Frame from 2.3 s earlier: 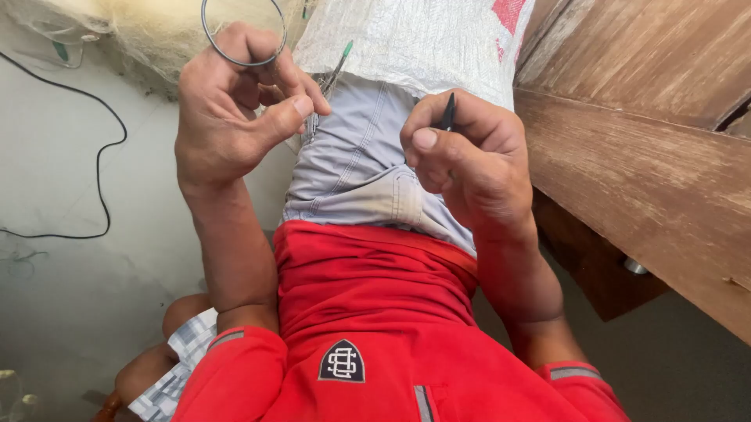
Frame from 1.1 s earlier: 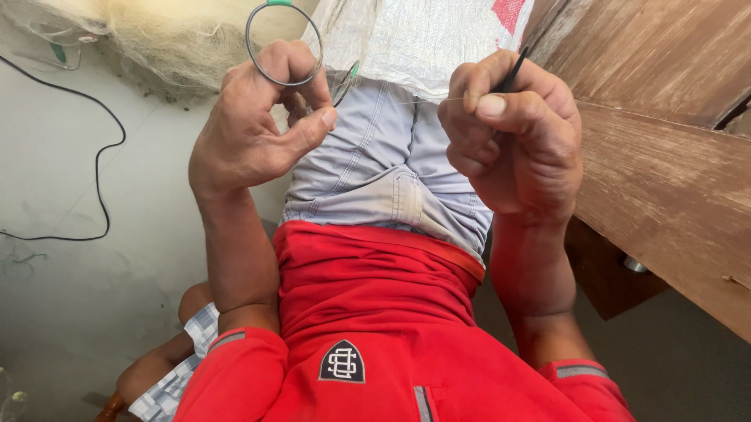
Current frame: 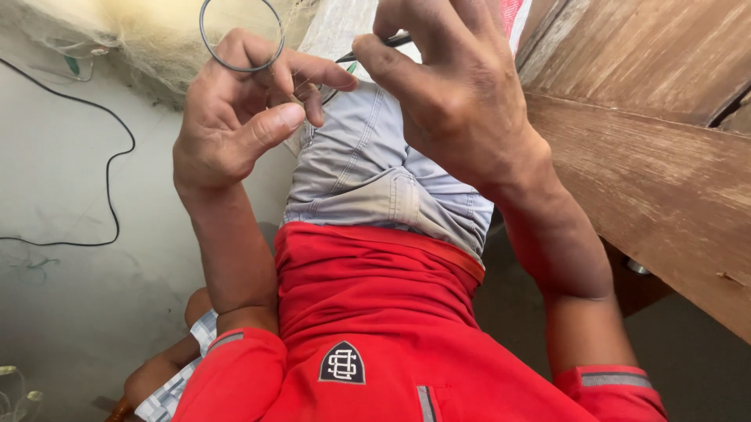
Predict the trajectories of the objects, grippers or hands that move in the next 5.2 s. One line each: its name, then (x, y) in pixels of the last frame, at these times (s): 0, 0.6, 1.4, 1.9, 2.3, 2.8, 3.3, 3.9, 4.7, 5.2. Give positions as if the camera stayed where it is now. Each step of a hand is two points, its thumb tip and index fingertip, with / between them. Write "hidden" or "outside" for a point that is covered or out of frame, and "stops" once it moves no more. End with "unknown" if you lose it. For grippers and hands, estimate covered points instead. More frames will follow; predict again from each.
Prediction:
metal ring with green sleeve: (242, 32) (272, 36) (273, 40) (279, 38) (276, 43) (289, 38) (254, 36) (278, 39) (269, 32) (267, 17)
black netting needle: (381, 46) (359, 96) (396, 80) (362, 101) (355, 129) (344, 172) (331, 226) (385, 92) (524, 115) (413, 136)
metal ring with green sleeve: (337, 84) (344, 90) (352, 96) (357, 95) (361, 94) (364, 86) (343, 81) (358, 80) (348, 81) (344, 73)
left hand: (298, 110)/(277, 92) (313, 112)/(306, 92) (313, 111)/(308, 98) (315, 103)/(317, 92) (331, 133)/(303, 102) (330, 141)/(310, 97) (314, 99)/(292, 94) (336, 100)/(320, 88) (329, 90)/(309, 81) (326, 84)/(304, 71)
right hand: (391, 36)/(367, 45) (376, 81)/(348, 69) (418, 49)/(410, 16) (314, 112)/(378, 112) (266, 291)/(259, 294) (230, 365)/(212, 360) (335, 234)/(329, 215) (397, 91)/(395, 87) (515, 117)/(505, 97) (384, 141)/(378, 144)

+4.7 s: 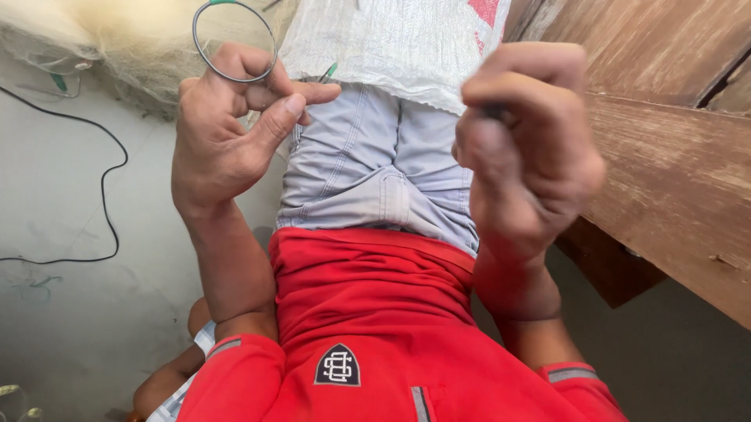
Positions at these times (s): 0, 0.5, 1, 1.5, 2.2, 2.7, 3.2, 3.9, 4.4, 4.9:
metal ring with green sleeve: (235, 41) (233, 26) (257, 35) (281, 55) (287, 73) (288, 89) (289, 91) (233, 26) (261, 37) outside
black netting needle: (493, 113) (393, 137) (381, 155) (355, 187) (351, 199) hidden hidden (424, 103) (445, 76) (413, 84)
metal ring with green sleeve: (320, 86) (318, 78) (320, 76) (330, 88) (326, 101) (327, 110) (328, 111) (292, 65) (319, 75) (312, 49)
left hand: (302, 96)/(280, 88) (300, 90)/(276, 78) (294, 89)/(283, 74) (307, 105)/(305, 91) (312, 127)/(304, 110) (315, 141)/(309, 124) (316, 143)/(308, 124) (271, 76)/(279, 77) (295, 79)/(300, 90) (240, 48)/(245, 54)
right hand: (483, 116)/(473, 96) (363, 144)/(358, 147) (351, 156)/(343, 157) (339, 184)/(330, 175) (343, 191)/(331, 195) (344, 200)/(334, 210) (344, 199)/(332, 206) (388, 109)/(386, 104) (417, 96)/(412, 102) (390, 99)/(377, 106)

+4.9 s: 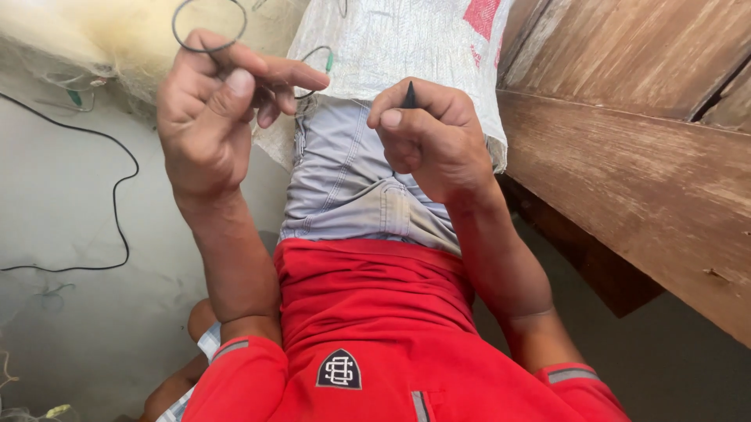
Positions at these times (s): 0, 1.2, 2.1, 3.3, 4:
metal ring with green sleeve: (209, 22) (212, 2) (206, 22) (240, 41) (232, 40)
black netting needle: (408, 102) (380, 96) (221, 76) (330, 89) (341, 95)
metal ring with green sleeve: (311, 73) (297, 58) hidden (307, 86) (303, 84)
left hand: (243, 74)/(248, 78) (260, 49)/(265, 64) (275, 83)/(255, 103) (272, 86)/(270, 91) (267, 81)/(262, 94)
right hand: (386, 116)/(375, 123) (355, 104)/(348, 108) (268, 80)/(283, 74) (340, 87)/(333, 78) (341, 77)/(336, 86)

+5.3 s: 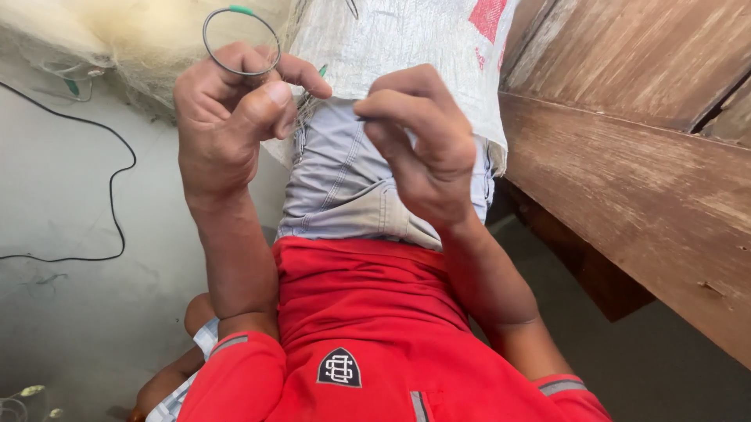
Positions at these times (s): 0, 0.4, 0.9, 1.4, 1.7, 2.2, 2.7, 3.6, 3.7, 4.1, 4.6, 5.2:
metal ring with green sleeve: (242, 41) (245, 45) (247, 52) (249, 51) (259, 52) (285, 56) (277, 51) (265, 60) (264, 59) (261, 53) (265, 57) (277, 64)
black netting needle: (363, 117) (350, 110) (359, 116) (355, 106) (352, 105) (340, 94) (390, 60) (413, 78) (413, 84) (389, 92) (362, 101) (360, 102)
metal ring with green sleeve: (311, 87) (313, 87) (309, 90) (309, 94) (313, 95) (320, 92) (326, 88) (323, 97) (323, 99) (320, 91) (323, 94) (330, 96)
left hand: (282, 86)/(266, 105) (287, 93)/(270, 120) (292, 93)/(271, 116) (289, 98)/(272, 116) (302, 95)/(276, 123) (329, 102)/(299, 116) (320, 99)/(293, 116) (315, 115)/(296, 126) (313, 113)/(294, 125) (312, 117)/(297, 118) (314, 112)/(304, 125) (325, 115)/(306, 135)
right hand: (370, 122)/(360, 107) (351, 111)/(345, 98) (339, 101)/(340, 98) (341, 99)/(338, 93) (336, 93)/(341, 90) (338, 96)/(326, 64) (419, 48)/(433, 12) (370, 60)/(375, 74) (369, 68)/(374, 60) (380, 114)/(363, 82) (374, 104)/(364, 84) (375, 104)/(363, 90)

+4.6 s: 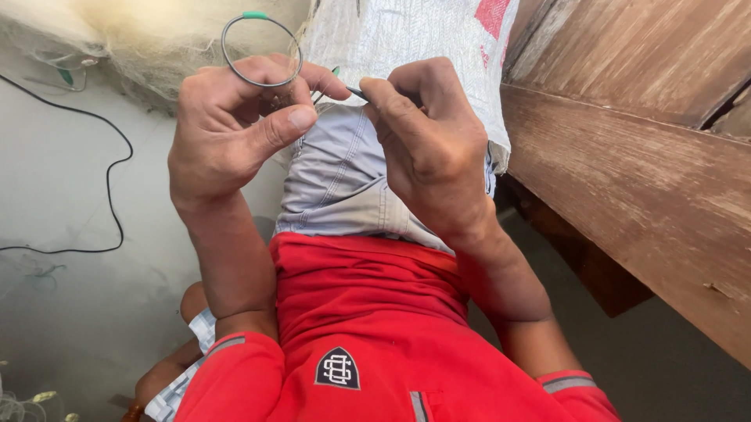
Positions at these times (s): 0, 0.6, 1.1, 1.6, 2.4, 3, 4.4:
metal ring with green sleeve: (262, 50) (274, 57) (281, 62) (276, 60) (280, 63) (264, 65) (264, 54)
black netting needle: (364, 96) (361, 97) (367, 91) (386, 127) (378, 117) (380, 116) (391, 106)
left hand: (313, 108)/(303, 122) (325, 112)/(305, 132) (329, 118)/(318, 129) (323, 116)/(308, 126) (326, 120)/(311, 134) (314, 120)/(298, 135) (321, 108)/(294, 125)
right hand: (376, 100)/(366, 79) (377, 99)/(365, 85) (372, 94)/(368, 76) (390, 121)/(375, 97) (377, 116)/(369, 103) (384, 120)/(377, 104) (389, 99)/(375, 82)

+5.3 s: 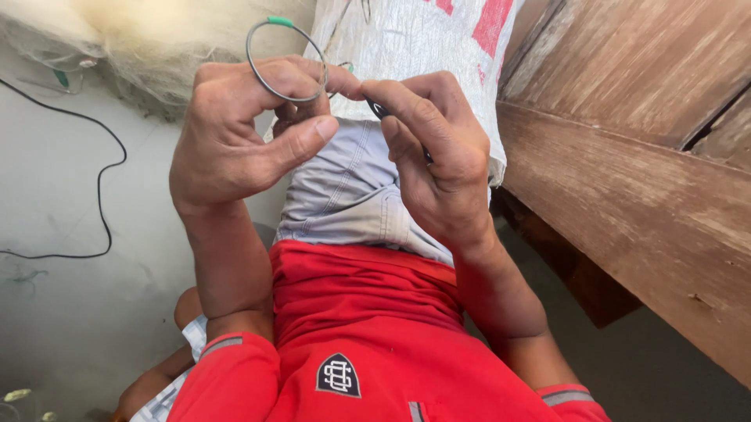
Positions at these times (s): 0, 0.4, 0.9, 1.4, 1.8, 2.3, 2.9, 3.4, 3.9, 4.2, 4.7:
metal ring with green sleeve: (286, 60) (282, 54) (274, 56) (279, 55) (280, 51) (288, 46) (294, 68) (300, 67) (269, 62) (228, 44) (231, 44)
black netting needle: (397, 127) (394, 118) (374, 121) (379, 122) (377, 119) (389, 120) (388, 125) (377, 109) (394, 119) (397, 123) (432, 115)
metal ring with green sleeve: (334, 84) (335, 82) (324, 71) (321, 65) (319, 61) (335, 57) (334, 67) (325, 72) (316, 76) (298, 79) (296, 81)
left hand: (334, 116)/(319, 126) (332, 110)/(310, 125) (332, 110)/(305, 125) (333, 106)/(305, 123) (329, 101)/(311, 115) (344, 103)/(310, 123) (346, 113)/(327, 128) (348, 112)/(322, 121) (319, 120)/(293, 131) (280, 109)/(268, 111) (273, 106)/(263, 110)
right hand: (390, 119)/(371, 87) (397, 115)/(385, 79) (376, 121)/(365, 88) (379, 117)/(364, 83) (379, 112)/(364, 78) (393, 113)/(378, 78) (388, 119)/(381, 87) (382, 110)/(366, 73) (398, 109)/(406, 41) (403, 116)/(411, 45) (437, 125)/(427, 83)

